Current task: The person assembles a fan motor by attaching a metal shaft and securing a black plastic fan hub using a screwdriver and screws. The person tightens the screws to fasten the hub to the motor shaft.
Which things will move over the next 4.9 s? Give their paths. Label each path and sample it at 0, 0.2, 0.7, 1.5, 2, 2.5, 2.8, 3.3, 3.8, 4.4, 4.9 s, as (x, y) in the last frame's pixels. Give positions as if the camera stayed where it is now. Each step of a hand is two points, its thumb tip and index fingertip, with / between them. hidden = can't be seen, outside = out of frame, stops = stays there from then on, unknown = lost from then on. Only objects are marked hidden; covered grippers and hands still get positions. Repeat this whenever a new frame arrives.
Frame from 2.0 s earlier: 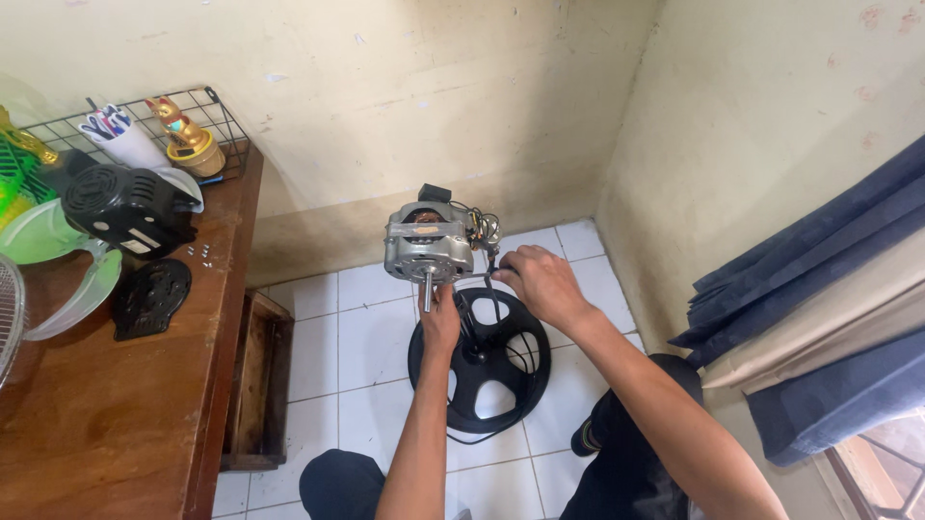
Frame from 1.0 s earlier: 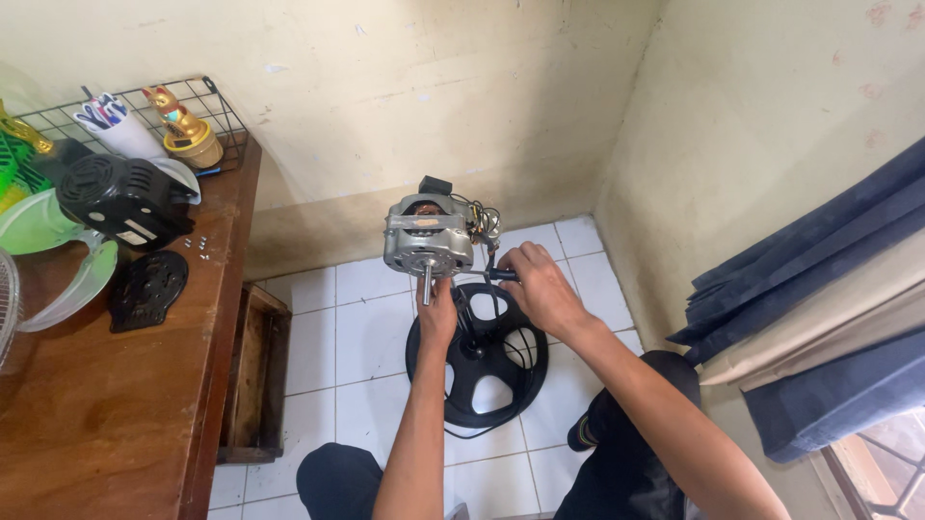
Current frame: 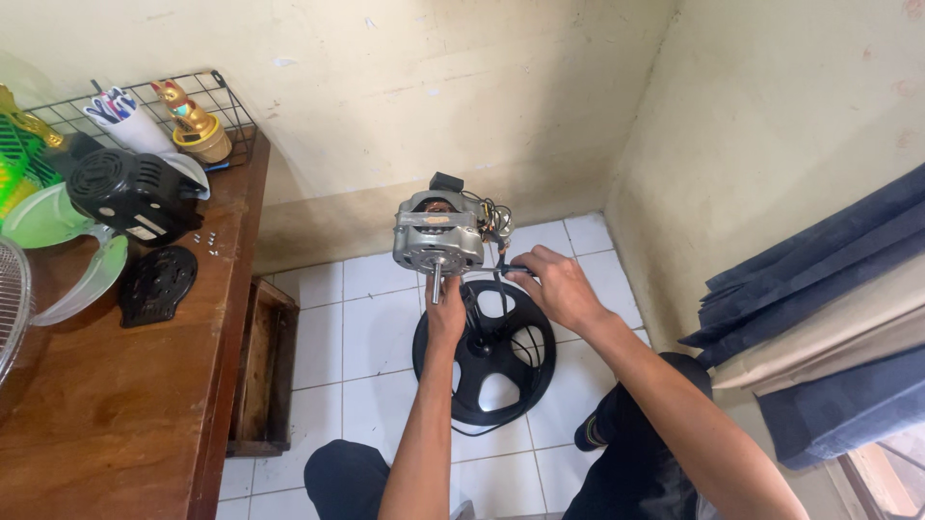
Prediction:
black-handled screwdriver: (507, 269) (508, 269) (506, 270) (504, 270) (506, 271) (504, 270) (504, 271) (505, 270) (506, 272) (536, 309) (509, 339)
left hand: (456, 273)/(455, 260) (455, 271)/(455, 262) (453, 281)/(459, 263) (450, 279)/(456, 259) (453, 281)/(459, 262) (453, 272)/(453, 261) (453, 267)/(454, 262) (453, 274)/(453, 263) (452, 281)/(458, 262) (456, 277)/(445, 259) (472, 365)/(469, 343)
right hand: (512, 275)/(516, 265) (509, 274)/(516, 266) (509, 278)/(516, 267) (509, 279)/(515, 267) (512, 282)/(515, 267) (512, 283)/(515, 267) (509, 278)/(513, 269) (510, 280)/(516, 266) (510, 273)/(518, 274) (539, 316)/(539, 310) (518, 360)/(512, 349)

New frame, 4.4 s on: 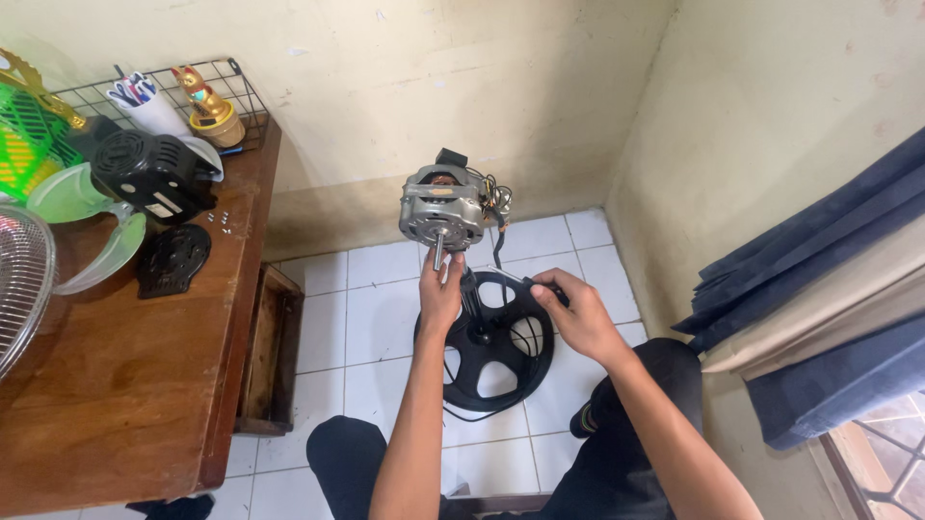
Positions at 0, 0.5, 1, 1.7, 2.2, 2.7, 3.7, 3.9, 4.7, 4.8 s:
black-handled screwdriver: (532, 283) (507, 313) (464, 325) (371, 319) (225, 317) (182, 300) (177, 304) stops
left hand: (457, 256)/(447, 240) (471, 337)/(468, 318) (465, 352)/(464, 330) (379, 345)/(369, 323) (234, 338)/(219, 318) (189, 312)/(162, 304) (195, 319)/(162, 306) (196, 320)/(161, 307) (189, 322)/(161, 308) (187, 323)/(158, 308)
right hand: (534, 289)/(535, 285) (515, 332)/(509, 323) (474, 349)/(469, 332) (391, 338)/(388, 330) (245, 339)/(233, 323) (205, 320)/(194, 298) (190, 313)/(187, 298) (188, 315)/(185, 299) (190, 310)/(191, 295) (190, 302)/(193, 290)

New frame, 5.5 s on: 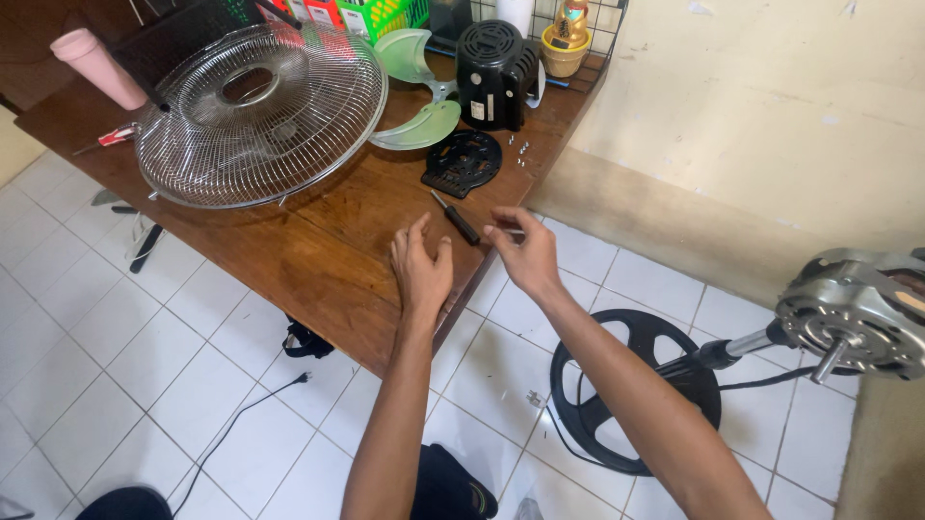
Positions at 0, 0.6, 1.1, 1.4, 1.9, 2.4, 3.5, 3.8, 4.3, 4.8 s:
round black perforated plastic plate: (462, 162) (462, 162) (473, 152) (469, 155) (476, 156) (505, 162) (913, 490) (887, 516) outside outside
left hand: (445, 241)/(428, 214) (453, 175)/(427, 162) (465, 175)/(430, 167) (453, 174)/(433, 176) (454, 177)/(433, 179) (487, 222)/(442, 192) (743, 477)/(721, 412) (737, 497)/(722, 436) (774, 513)/(757, 463) outside
right hand: (489, 227)/(496, 211) (485, 205)/(508, 164) (483, 204)/(503, 158) (485, 190)/(506, 156) (503, 169)/(519, 148) (539, 213)/(565, 166) (859, 509)/(878, 469) outside/(852, 491) outside/(922, 518) outside

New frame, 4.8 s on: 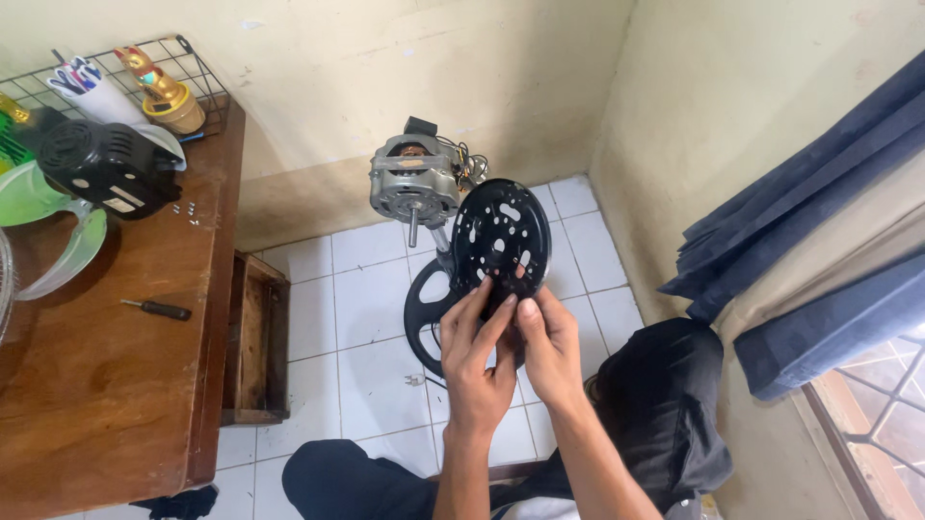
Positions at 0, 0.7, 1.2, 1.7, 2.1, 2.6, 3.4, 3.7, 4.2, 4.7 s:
round black perforated plastic plate: (500, 246) (462, 281) (451, 289) (445, 284) (439, 282) (435, 282) (469, 274) (487, 278) (470, 291) (454, 305)
left hand: (506, 333)/(512, 297) (420, 334)/(407, 300) (421, 336)/(414, 308) (418, 335)/(413, 310) (415, 337)/(407, 310) (413, 335)/(406, 312) (464, 350)/(456, 331) (486, 354)/(482, 336) (425, 344)/(411, 305) (421, 343)/(419, 321)
right hand: (525, 300)/(506, 278) (528, 301)/(494, 292) (520, 302)/(485, 293) (512, 293)/(479, 276) (514, 295)/(482, 278) (507, 301)/(480, 277) (464, 374)/(470, 301) (526, 327)/(507, 305) (524, 301)/(499, 285) (506, 311)/(497, 303)

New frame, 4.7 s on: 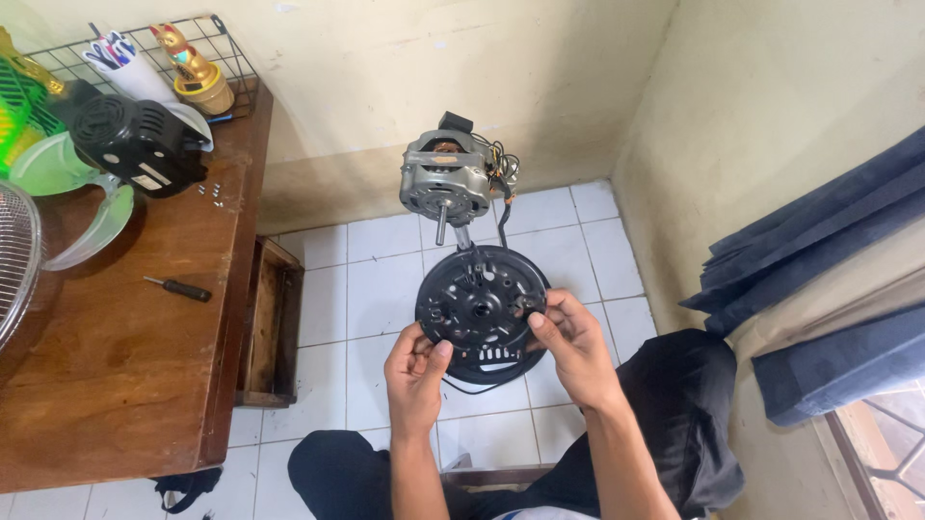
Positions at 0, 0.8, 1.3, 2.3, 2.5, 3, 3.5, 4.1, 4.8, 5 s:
round black perforated plastic plate: (481, 308) (548, 280) (533, 278) (461, 202) stops
silver fan motor: (445, 175) (447, 170) (454, 168) (455, 155) stops
left hand: (445, 344)/(444, 321) (451, 183)/(430, 124) (432, 175)/(425, 129) (435, 207)/(412, 143) (446, 207)/(412, 143) (447, 199)/(410, 146) (451, 200)/(410, 146) (448, 203)/(404, 152) (438, 224)/(387, 175) (446, 270)/(388, 219)
right hand: (534, 317)/(526, 308) (593, 293)/(588, 284) (578, 293)/(572, 281) (505, 212)/(505, 202) (499, 203)/(503, 192) (503, 198)/(514, 177) (498, 195)/(509, 174) (496, 201)/(510, 175) (515, 214)/(534, 177) (509, 261)/(524, 210)

